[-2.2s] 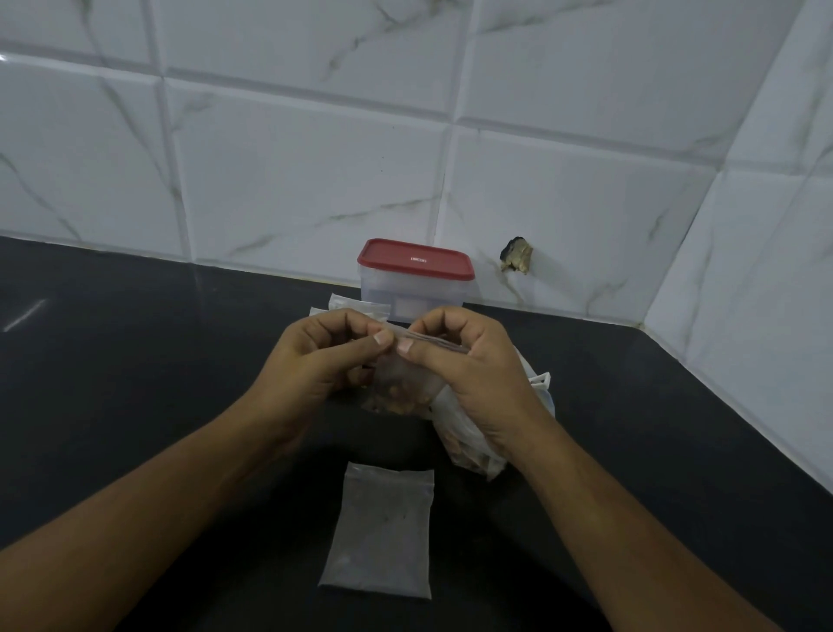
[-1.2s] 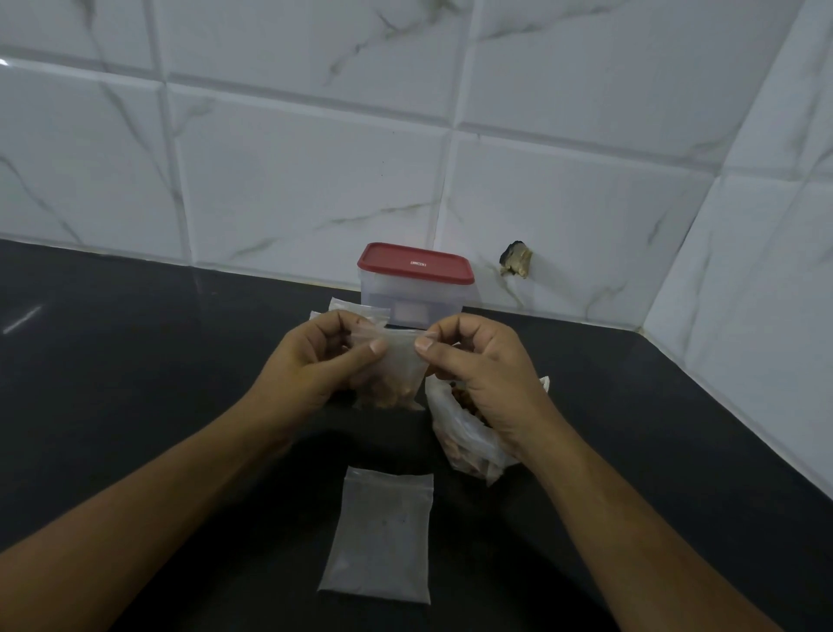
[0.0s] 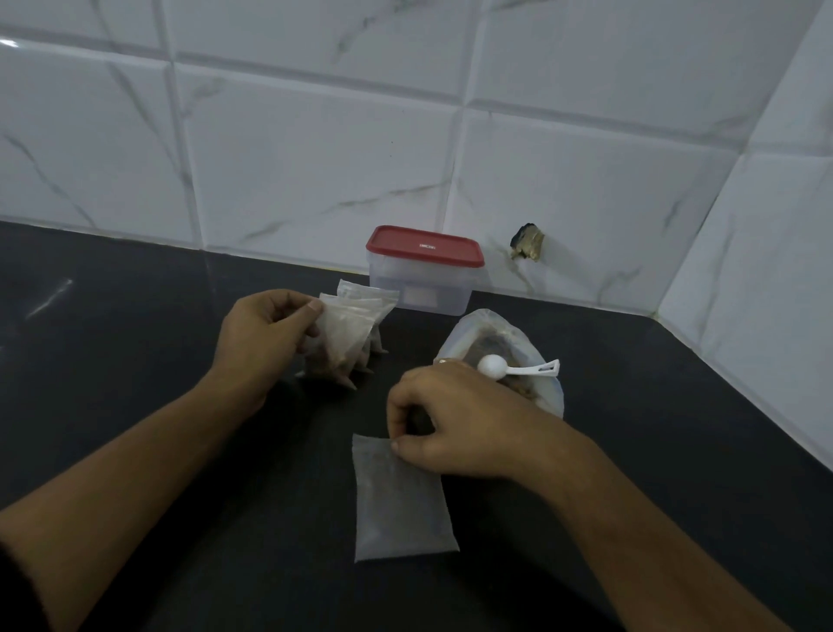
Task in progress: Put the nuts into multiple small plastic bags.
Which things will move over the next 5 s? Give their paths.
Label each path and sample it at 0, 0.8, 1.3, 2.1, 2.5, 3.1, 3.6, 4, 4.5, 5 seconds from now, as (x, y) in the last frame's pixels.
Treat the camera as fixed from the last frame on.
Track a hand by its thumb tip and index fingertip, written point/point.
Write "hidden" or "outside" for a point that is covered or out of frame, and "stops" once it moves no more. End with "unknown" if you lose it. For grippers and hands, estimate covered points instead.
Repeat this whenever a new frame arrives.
small clear zip bag: (401, 502) (416, 382) (417, 359) (414, 360) (410, 363) (407, 367) (445, 364) (447, 369) (445, 378) (445, 371)
white plastic measuring spoon: (515, 369) hidden hidden hidden hidden (508, 371) (514, 360) (499, 400) (506, 403) (506, 396)
left hand: (314, 303)/(321, 306) (416, 338)/(419, 358) (403, 346)/(405, 365) (448, 394)/(434, 304) (444, 386)/(437, 344) (452, 370)/(434, 348) (479, 372)/(455, 343) (467, 390)/(465, 349) (463, 396)/(469, 370) (466, 386)/(470, 363)
right hand: (393, 437)/(393, 439) (430, 341)/(419, 341) (442, 343)/(443, 335) (422, 350)/(410, 345) (407, 365)/(421, 376) (522, 366)/(524, 354) (547, 349)/(541, 355) (530, 385)/(518, 384) (523, 394)/(512, 395) (517, 389)/(504, 390)

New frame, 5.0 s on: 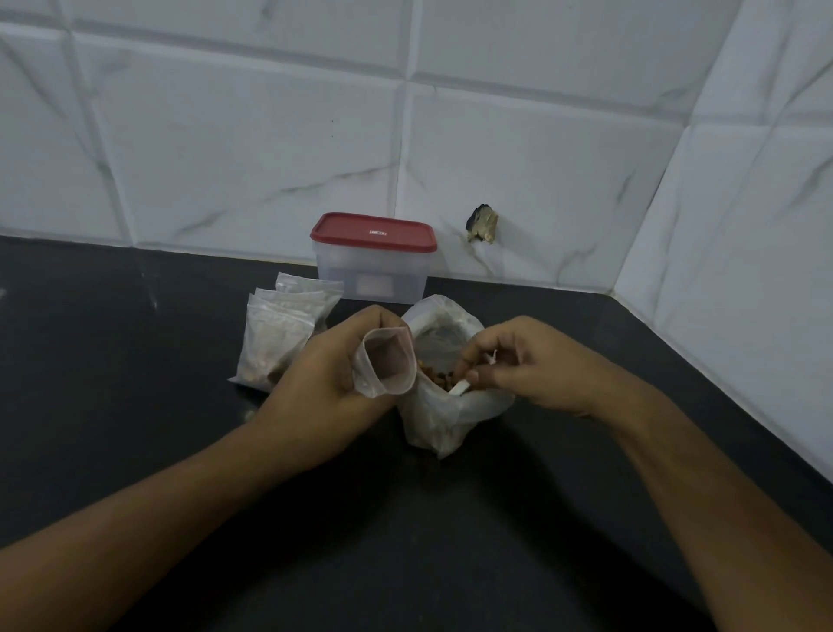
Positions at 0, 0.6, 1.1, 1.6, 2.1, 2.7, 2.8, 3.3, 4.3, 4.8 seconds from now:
small clear zip bag: (383, 366) (381, 368) (353, 347) (365, 359) (366, 358) stops
white plastic measuring spoon: (461, 386) (466, 369) (458, 336) (456, 356) (454, 355) (466, 345) (468, 330) (413, 329) (412, 318) (470, 339)
left hand: (411, 380)/(412, 355) (412, 382)/(410, 359) (391, 353)/(379, 326) (396, 368)/(387, 341) (400, 367)/(390, 343) (407, 354)/(389, 330) (408, 353)/(390, 333) (416, 362)/(395, 335) (407, 345)/(391, 314) (408, 363)/(388, 329)
right hand: (468, 378)/(455, 380) (485, 350)/(472, 350) (482, 338)/(469, 331) (475, 353)/(465, 353) (474, 330)/(488, 370) (500, 336)/(486, 346) (505, 327)/(487, 333) (453, 318)/(437, 329) (454, 304)/(437, 311) (488, 333)/(476, 333)

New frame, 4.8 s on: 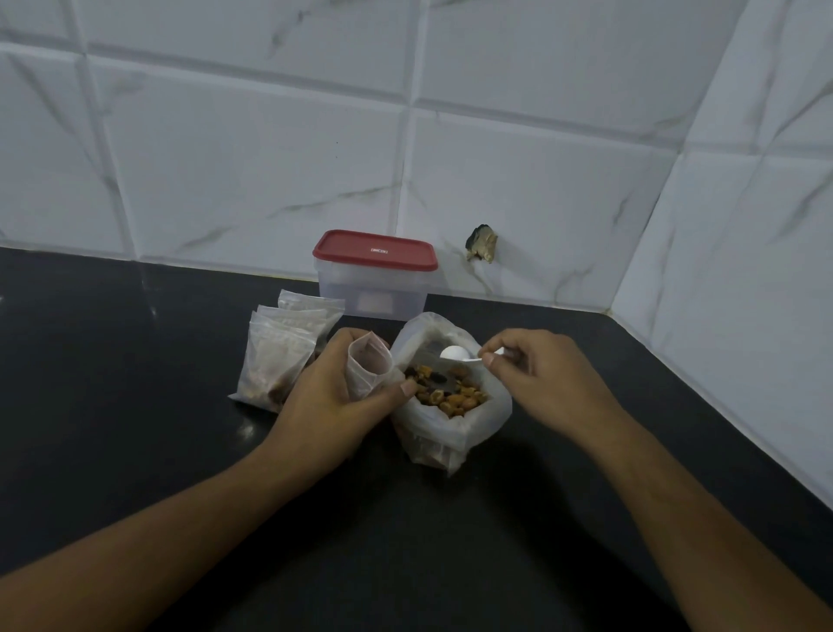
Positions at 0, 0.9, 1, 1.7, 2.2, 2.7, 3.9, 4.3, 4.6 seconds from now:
white plastic measuring spoon: (470, 358) (434, 368) (432, 373) (439, 379) (465, 361) (432, 334) (407, 353) (467, 360) (487, 374)
right hand: (488, 353)/(476, 353) (448, 366)/(433, 363) (450, 367)/(433, 368) (469, 359)/(449, 373) (500, 355)/(485, 362) (472, 329)/(448, 335) (449, 342)/(430, 343) (497, 358)/(484, 358) (507, 360)/(498, 369)

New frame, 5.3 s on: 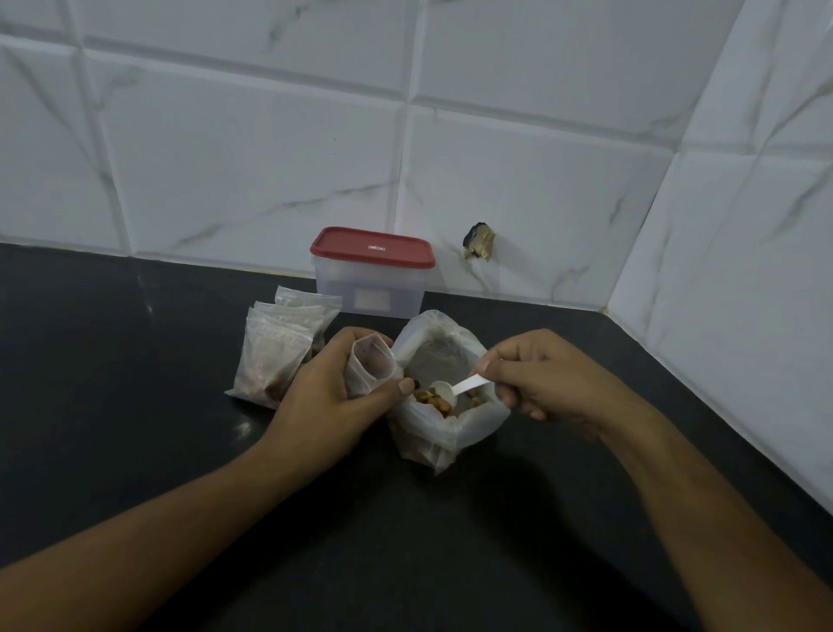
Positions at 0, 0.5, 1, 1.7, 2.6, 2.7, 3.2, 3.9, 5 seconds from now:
white plastic measuring spoon: (459, 387) (444, 384) (461, 365) (447, 333) (407, 368) (399, 364) (427, 334) (430, 372) (446, 371)
right hand: (478, 364)/(475, 388) (467, 365)/(457, 385) (490, 356)/(490, 368) (482, 327)/(475, 335) (419, 365)/(402, 365) (428, 356)/(410, 355) (464, 321)/(448, 327) (445, 366)/(432, 374) (480, 356)/(462, 365)

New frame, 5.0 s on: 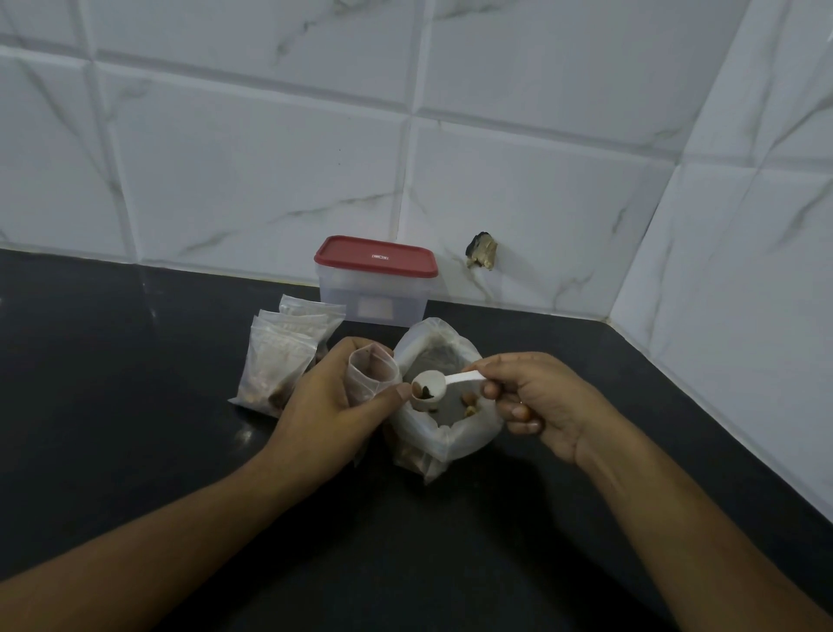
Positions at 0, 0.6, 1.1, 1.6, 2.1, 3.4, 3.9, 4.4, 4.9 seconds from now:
small clear zip bag: (371, 378) (374, 382) (376, 382) (375, 398) (366, 388) (323, 389) (335, 363) (338, 424) (333, 410)
white plastic measuring spoon: (449, 381) (401, 380) (465, 352) (462, 398) hidden (500, 390) stops
left hand: (404, 387)/(394, 356) (411, 391)/(398, 362) (426, 392)/(400, 355) (368, 360)/(394, 355) (343, 346)/(353, 349) (312, 333)/(319, 321) (282, 299)/(320, 342) (261, 292)/(303, 318) (265, 294)/(306, 317)
right hand: (483, 366)/(465, 375) (437, 369)/(417, 369) (489, 347)/(475, 351) (482, 384)/(477, 387) (379, 371)/(380, 358) (353, 365)/(344, 372) (368, 340)/(363, 335) (341, 387)/(334, 382) (344, 379)/(338, 382)

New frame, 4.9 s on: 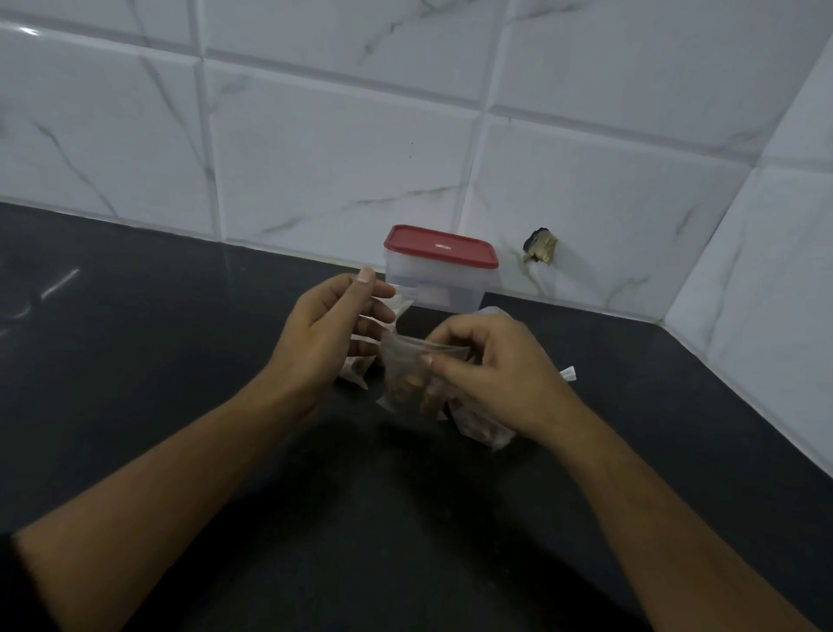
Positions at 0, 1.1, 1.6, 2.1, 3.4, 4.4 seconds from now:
small clear zip bag: (416, 378) (420, 347) (409, 329) (409, 328) (428, 339) (426, 346)
left hand: (365, 271)/(396, 294) (410, 321)/(408, 327) (388, 296)/(396, 306) (387, 294)/(397, 307) (401, 307)/(400, 312) (415, 324)/(420, 318)
right hand: (427, 351)/(422, 353) (435, 341)/(432, 329) (426, 358)/(430, 327) (429, 349)/(432, 328) (464, 315)/(462, 316) (450, 320)/(444, 317)

